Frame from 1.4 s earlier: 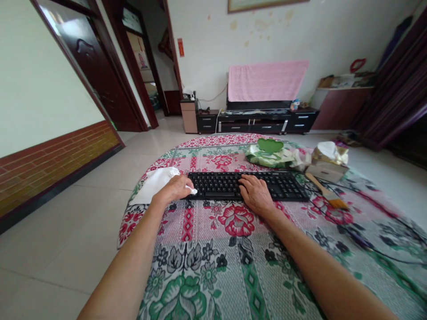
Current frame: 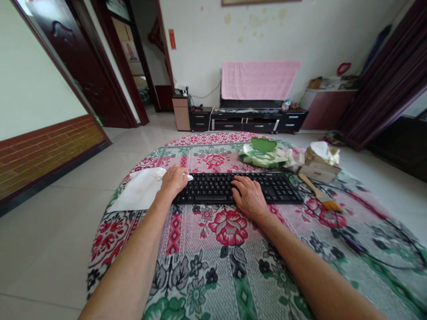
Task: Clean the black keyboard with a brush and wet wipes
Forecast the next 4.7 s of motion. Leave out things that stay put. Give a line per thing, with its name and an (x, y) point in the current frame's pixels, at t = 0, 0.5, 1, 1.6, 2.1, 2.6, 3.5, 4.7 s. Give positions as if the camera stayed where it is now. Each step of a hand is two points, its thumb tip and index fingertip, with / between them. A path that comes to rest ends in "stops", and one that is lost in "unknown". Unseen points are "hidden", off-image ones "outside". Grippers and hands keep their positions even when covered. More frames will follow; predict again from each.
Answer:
folded white wet wipe: (189, 178) (195, 175) (194, 174) (176, 175) (184, 177) (202, 178) (217, 180) (246, 170)
left hand: (186, 176)/(188, 176) (190, 173)/(192, 173) (190, 173)/(192, 173) (173, 175)/(174, 175) (180, 175)/(184, 175) (198, 175)/(203, 177) (215, 179)/(219, 168) (220, 182)/(223, 177)
right hand: (233, 189)/(230, 184) (233, 189)/(230, 184) (233, 190)/(230, 184) (233, 189)/(230, 184) (233, 189)/(230, 184) (234, 189)/(230, 184) (228, 186)/(225, 176) (254, 173)/(250, 170)

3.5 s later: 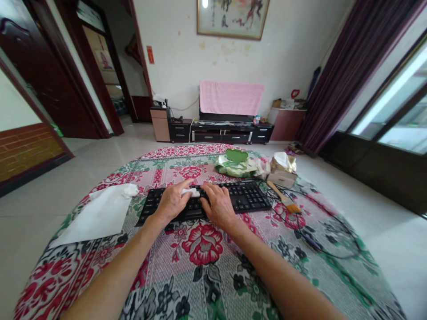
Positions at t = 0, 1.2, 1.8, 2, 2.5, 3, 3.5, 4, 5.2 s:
folded white wet wipe: (191, 192) (221, 180) (233, 177) stops
white paper tissue: (281, 158) (281, 158) (281, 158) (281, 158) (281, 158) (281, 160) (277, 147) (220, 183) (225, 182)
left hand: (190, 191)/(194, 180) (195, 194)/(198, 189) (196, 195)/(199, 192) (197, 195)/(200, 192) (201, 192)/(201, 187) (202, 191)/(203, 190) (201, 190)/(203, 186) (210, 187)/(211, 182) (199, 190)/(201, 190)
right hand: (202, 198)/(200, 187) (228, 182)/(225, 179) (239, 180)/(237, 180) (241, 179)/(239, 181) (254, 172)/(249, 168) (282, 161)/(282, 158) (286, 156)/(289, 148) (222, 178)/(218, 167) (232, 186)/(225, 185)

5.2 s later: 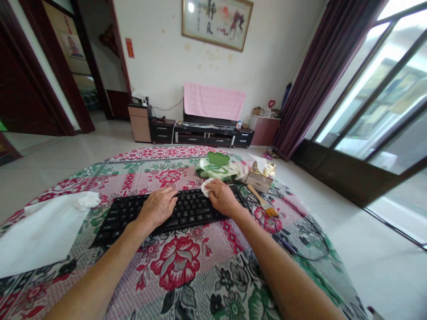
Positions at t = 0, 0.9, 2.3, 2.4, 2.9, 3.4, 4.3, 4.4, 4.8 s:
white paper tissue: (206, 187) (218, 189) (203, 199) (207, 201) (211, 197) (212, 197) (223, 197) (229, 191) (221, 197)
black keyboard: (176, 211) (176, 211) (171, 227) stops
left hand: (176, 197)/(179, 196) (179, 198)/(179, 193) (183, 201)/(181, 204) stops
right hand: (212, 191)/(205, 191) (221, 188)/(215, 187) (206, 200)/(201, 203) (213, 199)/(207, 202) (216, 197)/(211, 199) (215, 199)/(210, 199) (229, 197)/(223, 197) (234, 192)/(227, 192) (227, 199)/(221, 200)

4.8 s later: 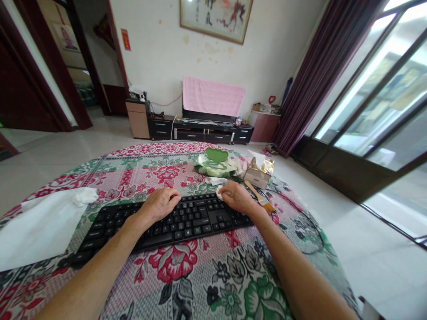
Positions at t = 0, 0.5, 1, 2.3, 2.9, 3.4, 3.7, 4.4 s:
white paper tissue: (220, 193) (226, 191) (226, 190) (236, 190) (234, 190) (222, 192) (223, 191) (224, 196)
left hand: (180, 197)/(180, 201) (188, 206)/(181, 201) (195, 246)/(196, 197) (195, 244)/(197, 197) (195, 247)/(198, 197) (196, 245)/(197, 197) (196, 245)/(196, 197) (211, 238)/(210, 208)
right hand: (225, 195)/(219, 196) (230, 193)/(225, 194) (230, 190)/(225, 190) (239, 191)/(233, 192) (240, 190)/(233, 190) (229, 194)/(222, 195) (229, 192)/(222, 193) (230, 201)/(225, 203)

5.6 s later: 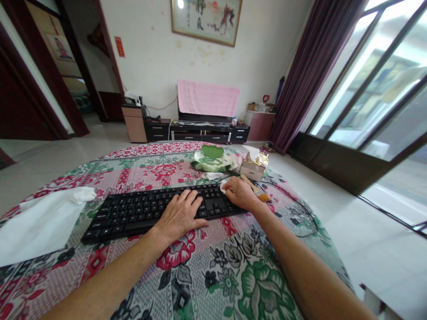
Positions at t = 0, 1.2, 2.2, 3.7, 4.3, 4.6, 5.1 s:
white paper tissue: (223, 187) (226, 184) (229, 183) (232, 182) (228, 186) stops
left hand: (208, 223)/(202, 200) (204, 218)/(200, 207) (204, 219)/(198, 209) (205, 219)/(198, 209) (205, 218)/(199, 209) (205, 218)/(206, 208) (207, 218)/(210, 213)
right hand: (229, 190)/(223, 191) (229, 188)/(225, 188) (234, 184)/(229, 184) (236, 182)/(229, 181) (233, 184)/(229, 184) (233, 184)/(230, 182) (234, 188)/(228, 186)

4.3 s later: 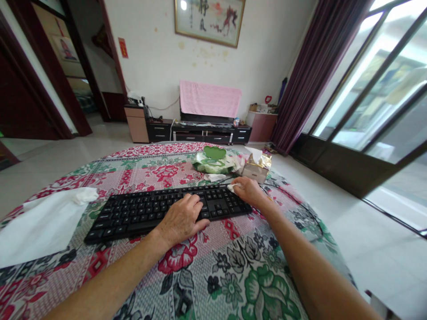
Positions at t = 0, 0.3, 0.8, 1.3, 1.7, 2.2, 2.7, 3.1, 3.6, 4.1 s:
white paper tissue: (231, 188) (232, 187) (231, 186) (217, 187) (225, 185) (230, 185) (231, 186) (235, 185) stops
left hand: (207, 220)/(201, 210) (207, 220)/(208, 210) (209, 220)/(212, 215) stops
right hand: (236, 186)/(232, 185) (236, 186)/(233, 183) (236, 190)/(230, 188) (222, 186)/(215, 190) (233, 184)/(225, 187) (237, 185)/(230, 186) (238, 187)/(230, 186) (243, 186)/(234, 187) (243, 187)/(234, 187) (243, 189)/(235, 190)

